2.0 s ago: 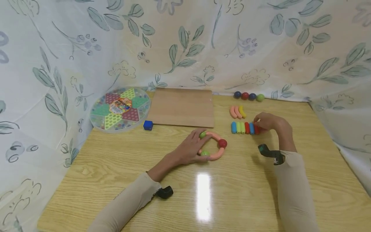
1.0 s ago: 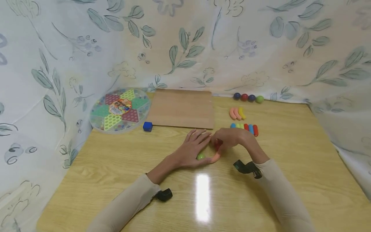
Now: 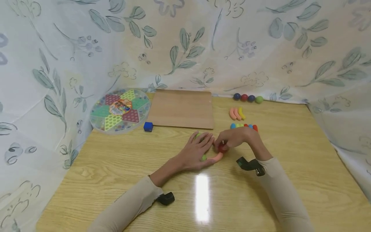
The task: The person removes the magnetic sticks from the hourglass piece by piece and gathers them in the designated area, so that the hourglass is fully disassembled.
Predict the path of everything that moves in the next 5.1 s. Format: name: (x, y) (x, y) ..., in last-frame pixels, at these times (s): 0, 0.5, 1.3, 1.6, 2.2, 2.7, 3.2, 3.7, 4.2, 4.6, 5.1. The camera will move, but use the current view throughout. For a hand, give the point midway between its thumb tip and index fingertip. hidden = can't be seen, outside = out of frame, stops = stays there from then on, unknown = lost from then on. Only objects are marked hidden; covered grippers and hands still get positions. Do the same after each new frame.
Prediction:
red magnetic ball: (223, 148) (224, 148) (224, 149) (225, 142) (227, 123) (228, 96) (224, 96) (225, 111) stops
left hand: (216, 148) (217, 152) (212, 158) (211, 158) (211, 158) (210, 158) (210, 158) (212, 151) (213, 150) stops
right hand: (222, 152) (222, 151) (226, 152) (227, 148) (231, 123) (232, 95) (230, 95) (239, 100) (240, 108) (238, 113) (220, 138)

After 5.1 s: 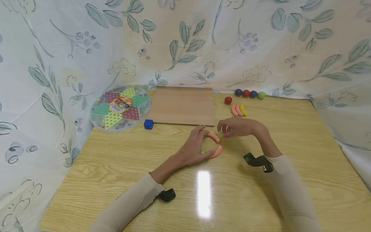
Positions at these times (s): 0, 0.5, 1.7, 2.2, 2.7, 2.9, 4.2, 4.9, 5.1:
curved pink magnetic stick: (214, 136) (212, 135) (253, 105) (250, 109) stops
curved pink magnetic stick: (217, 152) (217, 152) (217, 152) (217, 152) (217, 152) (217, 152) (213, 154) (215, 157) (223, 159)
left hand: (216, 144) (215, 140) (214, 141) (214, 141) (214, 141) (214, 141) (209, 138) stops
right hand: (222, 134) (214, 137) (254, 105) (253, 109) (249, 109) (248, 109) (219, 155) (221, 158) (224, 157)

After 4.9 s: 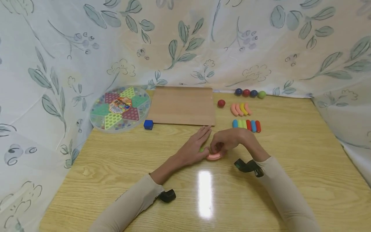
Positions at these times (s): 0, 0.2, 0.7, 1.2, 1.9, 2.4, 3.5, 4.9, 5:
curved pink magnetic stick: (215, 157) (223, 159) (241, 107) (253, 107) (252, 109) hidden (252, 108) stops
green magnetic ball: hidden hidden (207, 133) (210, 134) (213, 133) (214, 133) (215, 127) (229, 91) (229, 91)
right hand: (222, 158) (224, 156) (246, 108) (259, 110) (258, 109) (240, 110) (214, 130) (239, 99) (233, 107)

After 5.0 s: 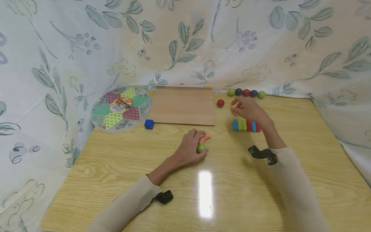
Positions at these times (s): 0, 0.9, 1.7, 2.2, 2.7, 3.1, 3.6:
curved pink magnetic stick: (204, 138) (208, 138) (244, 100) (257, 107) stops
green magnetic ball: (201, 148) (201, 146) (202, 144) (203, 144) (203, 142) (203, 142) (224, 99)
left hand: (208, 143) (207, 145) (207, 145) (208, 144) (208, 143) (208, 142) (226, 100)
right hand: (232, 107) (212, 138) (249, 105) (261, 109) (260, 109) (262, 109) (266, 107)

